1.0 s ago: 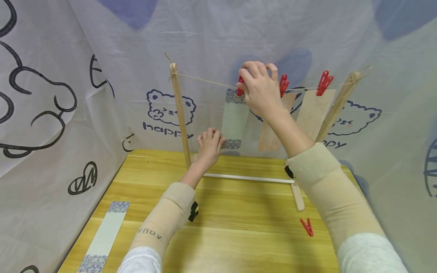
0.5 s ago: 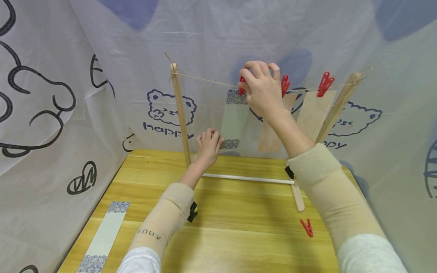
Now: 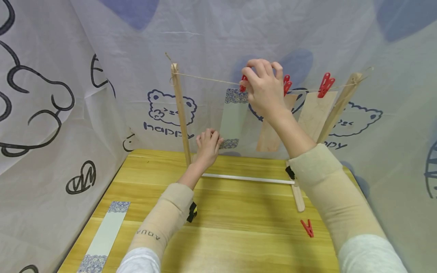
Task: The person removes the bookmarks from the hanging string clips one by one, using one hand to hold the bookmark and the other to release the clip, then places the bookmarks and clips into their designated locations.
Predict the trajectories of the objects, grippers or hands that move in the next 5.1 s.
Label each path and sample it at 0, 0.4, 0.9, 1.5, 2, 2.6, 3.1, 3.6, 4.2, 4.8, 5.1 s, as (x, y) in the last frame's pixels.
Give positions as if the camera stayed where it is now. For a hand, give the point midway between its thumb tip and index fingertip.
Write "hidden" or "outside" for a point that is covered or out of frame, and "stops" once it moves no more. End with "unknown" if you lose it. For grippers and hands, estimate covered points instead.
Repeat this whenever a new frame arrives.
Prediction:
pale green bookmark with blue patterned ends: (234, 119) (233, 119) (233, 119) (230, 120) (228, 122) (224, 124) (222, 127) (217, 130) (212, 134) (205, 139) (201, 140)
red plastic clothespin: (244, 83) (245, 80) (247, 78) (254, 78) (260, 81) (264, 89) (269, 98) (273, 107) (279, 118) (285, 127) (288, 131)
left hand: (220, 140) (219, 140) (218, 139) (216, 141) (214, 141) (211, 144) (208, 147) (204, 149) (200, 154) (193, 158) (191, 160)
right hand: (239, 79) (240, 76) (242, 75) (249, 76) (255, 80) (260, 88) (264, 98) (269, 106) (275, 117) (282, 125) (284, 131)

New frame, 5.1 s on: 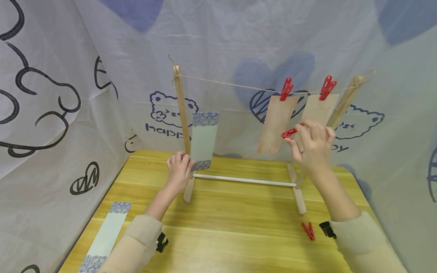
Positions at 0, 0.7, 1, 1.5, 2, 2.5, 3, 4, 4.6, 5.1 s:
pale green bookmark with blue patterned ends: (203, 142) (195, 147) (191, 150) (182, 156) (174, 164) (167, 172) (161, 180) (154, 193) (151, 198) (149, 203)
red plastic clothespin: (290, 133) (296, 143) (299, 146) (304, 152) (307, 159) (311, 165) (315, 171) (320, 186) (322, 195) (325, 201)
left hand: (193, 161) (186, 167) (183, 170) (175, 176) (167, 183) (160, 191) (155, 199) (148, 212) (145, 216) (142, 218)
right hand: (285, 133) (291, 141) (293, 145) (298, 150) (302, 157) (305, 163) (308, 169) (312, 183) (314, 192) (315, 196)

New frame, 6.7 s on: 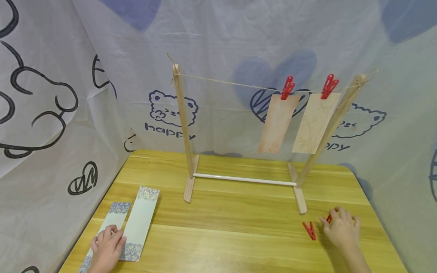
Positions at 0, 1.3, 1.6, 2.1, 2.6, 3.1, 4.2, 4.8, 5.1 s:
pale green bookmark with blue patterned ends: (140, 223) (134, 233) (135, 233) (134, 233) (135, 232) (137, 230) (137, 231) (137, 227) (137, 227)
red plastic clothespin: (330, 218) hidden hidden hidden (324, 226) (324, 226) (325, 226) (322, 231) (322, 231)
left hand: (128, 232) (122, 242) (122, 243) (123, 242) (123, 242) (123, 241) (123, 241) (126, 233) (134, 219)
right hand: (318, 212) (317, 214) (316, 215) (314, 215) (314, 216) (313, 217) (313, 218) (317, 211) (318, 203)

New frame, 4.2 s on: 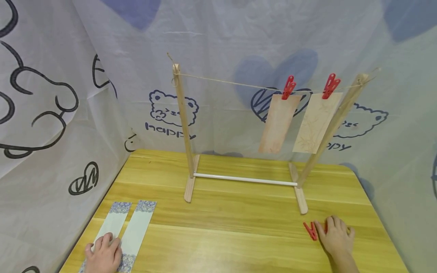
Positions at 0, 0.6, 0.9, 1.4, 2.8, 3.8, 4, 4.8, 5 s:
left hand: (123, 241) (126, 233) (134, 219) (152, 199) (192, 163) (217, 148) (222, 147) (234, 144) (236, 142)
right hand: (314, 218) (318, 211) (319, 203) (321, 190) (325, 147) (325, 119) (324, 114) (315, 100) (312, 97)

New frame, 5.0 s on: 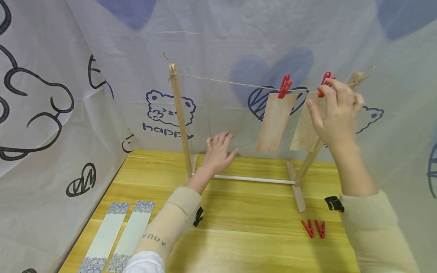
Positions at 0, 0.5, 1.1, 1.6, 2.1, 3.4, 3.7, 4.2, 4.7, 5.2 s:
left hand: (234, 142) (241, 139) (250, 138) (255, 138) (256, 139) (256, 141) (255, 141) (254, 141) stops
right hand: (308, 96) (301, 90) (290, 84) (284, 83) stops

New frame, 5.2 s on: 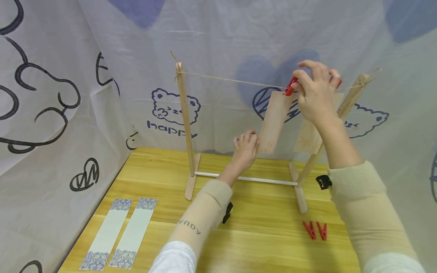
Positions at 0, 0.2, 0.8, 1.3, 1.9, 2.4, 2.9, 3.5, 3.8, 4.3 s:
peach-tan paper bookmark: (274, 123) (273, 123) (272, 123) (270, 123) (267, 125) (264, 130) (258, 135) (249, 140) (246, 143) (238, 148)
red plastic clothespin: (292, 86) (293, 85) (296, 81) (298, 80) (305, 85) (308, 95) (312, 105) (316, 115) (319, 119) (323, 127)
left hand: (255, 141) (254, 141) (253, 141) (252, 141) (248, 143) (244, 146) (237, 151) (229, 157) (226, 158) (221, 164)
right hand: (287, 82) (288, 81) (292, 78) (294, 78) (301, 82) (303, 92) (306, 102) (310, 113) (314, 118) (318, 125)

